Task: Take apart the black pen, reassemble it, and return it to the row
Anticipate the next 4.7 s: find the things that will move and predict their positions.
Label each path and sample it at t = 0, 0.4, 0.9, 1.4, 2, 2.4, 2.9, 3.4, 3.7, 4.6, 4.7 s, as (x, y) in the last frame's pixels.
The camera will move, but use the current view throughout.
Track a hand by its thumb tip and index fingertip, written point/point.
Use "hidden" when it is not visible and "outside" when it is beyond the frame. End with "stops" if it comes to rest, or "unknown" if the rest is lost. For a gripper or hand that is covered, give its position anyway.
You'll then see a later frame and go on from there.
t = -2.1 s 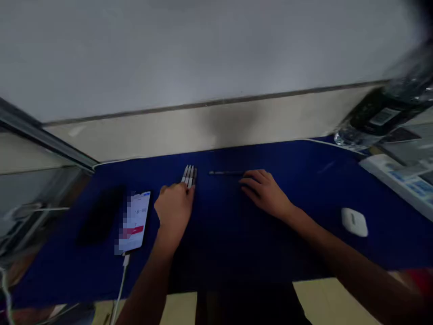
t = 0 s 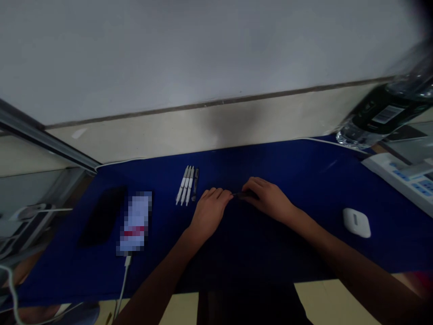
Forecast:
black pen barrel: (239, 194) (240, 194) (239, 193) (239, 193) (242, 192) (242, 192) (256, 178) (266, 173) (258, 179) (255, 175) (255, 175)
black pen grip section: (231, 195) (232, 195) (232, 194) (232, 194) (230, 192) (228, 192) (219, 197) (214, 196) (214, 195) (221, 199) (222, 200)
thin pen ink refill: hidden hidden hidden hidden hidden hidden (241, 184) (248, 176) (244, 174) (254, 186) (251, 189)
left hand: (231, 197)/(231, 198) (231, 198)/(231, 197) (231, 197)/(231, 196) (230, 199)/(233, 195) (232, 197)/(229, 198) (233, 198)/(228, 199) (227, 193)/(220, 202) (224, 190)/(216, 203) (223, 189)/(215, 203) (229, 195)/(224, 202) (230, 197)/(226, 199)
right hand: (243, 197)/(242, 193) (240, 200)/(240, 192) (242, 195)/(239, 193) (243, 193)/(240, 197) (243, 195)/(241, 190) (245, 195)/(243, 193) (254, 181)/(252, 177) (260, 171)/(260, 173) (257, 180)/(259, 180) (258, 172)/(254, 185) (254, 176)/(250, 196)

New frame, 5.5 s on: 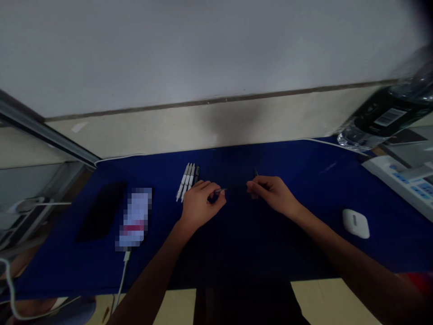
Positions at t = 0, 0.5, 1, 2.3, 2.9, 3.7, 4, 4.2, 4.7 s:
right hand: (248, 184)/(249, 193) (247, 187)/(241, 182) (250, 182)/(253, 195) (249, 185)/(249, 190) stops

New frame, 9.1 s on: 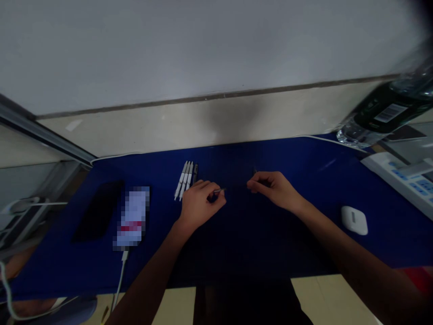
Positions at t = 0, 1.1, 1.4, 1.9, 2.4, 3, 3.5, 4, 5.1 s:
black pen barrel: (255, 171) (255, 171) (256, 177) (255, 178) (255, 174) (252, 177) (244, 184) (241, 189) (239, 192)
black pen grip section: (215, 193) (222, 197) (220, 196) (215, 192) (215, 191) (215, 190) (221, 189) (228, 190) (230, 192)
thin pen ink refill: (237, 186) (243, 189) (246, 188) (241, 183) (239, 181) (237, 183) (232, 186) hidden hidden
left hand: (221, 191)/(219, 195) (230, 194)/(228, 194) (228, 192)/(226, 193) (223, 188)/(220, 190) (221, 186)/(219, 190) (222, 187)/(219, 190) (227, 190)/(224, 188) (231, 194)/(230, 190) (231, 194)/(232, 189)
right hand: (248, 183)/(249, 190) (244, 186)/(243, 188) (251, 181)/(253, 176) (256, 177)/(251, 179) (255, 174)/(250, 176) (253, 176)/(247, 177) (245, 184)/(241, 184) (243, 188)/(238, 185) (240, 191)/(243, 197)

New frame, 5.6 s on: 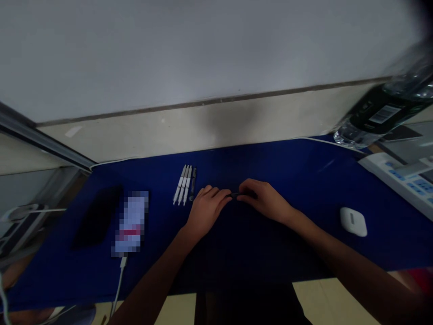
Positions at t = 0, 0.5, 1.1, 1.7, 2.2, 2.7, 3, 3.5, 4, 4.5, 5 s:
black pen barrel: (238, 194) (237, 194) (236, 193) (237, 194) (237, 194) (242, 185) (234, 192) (243, 186) (270, 173) stops
black pen grip section: (229, 195) (229, 194) (228, 194) (228, 195) (229, 195) (222, 191) (225, 195) (242, 199) (263, 204) (255, 201) (255, 200)
left hand: (231, 198)/(231, 192) (230, 198)/(231, 192) (231, 198)/(231, 192) (230, 197)/(230, 192) (231, 198)/(231, 193) (225, 192)/(227, 189) (231, 198)/(233, 195) (225, 193)/(226, 189) (236, 204)/(236, 206) stops
right hand: (239, 197)/(240, 196) (239, 195)/(240, 198) (238, 196)/(238, 197) (238, 195)/(240, 197) (238, 195)/(238, 199) (247, 182)/(247, 188) (237, 200)/(232, 192) (244, 190)/(234, 183) (282, 156)/(275, 183) stops

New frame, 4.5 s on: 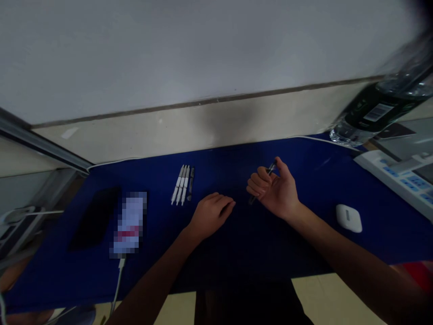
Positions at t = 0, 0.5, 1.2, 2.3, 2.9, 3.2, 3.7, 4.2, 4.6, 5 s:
right hand: (278, 157)/(274, 183) (277, 158)/(274, 180) (275, 159)/(276, 180) (279, 157)/(279, 175) (274, 159)/(278, 175) (273, 159)/(277, 176) (276, 158)/(280, 177) (279, 159)/(280, 175) (280, 158)/(278, 172) (280, 159)/(276, 169)

